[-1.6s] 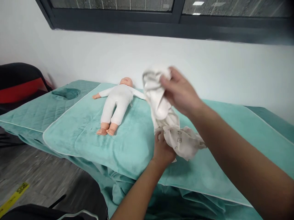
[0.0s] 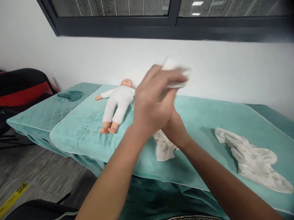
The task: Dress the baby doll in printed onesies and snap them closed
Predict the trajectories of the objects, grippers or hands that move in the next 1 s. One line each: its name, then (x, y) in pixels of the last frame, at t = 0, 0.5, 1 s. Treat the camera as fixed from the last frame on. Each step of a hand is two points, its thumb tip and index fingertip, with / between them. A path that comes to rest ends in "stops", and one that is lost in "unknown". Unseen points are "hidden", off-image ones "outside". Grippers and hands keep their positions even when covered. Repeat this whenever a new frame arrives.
white printed onesie: (165, 139) (166, 122) (184, 125)
left hand: (166, 85)/(183, 79) (155, 129)/(152, 119) (156, 118)/(159, 115)
right hand: (151, 118)/(154, 102) (179, 120)/(170, 111) (188, 137)/(185, 129)

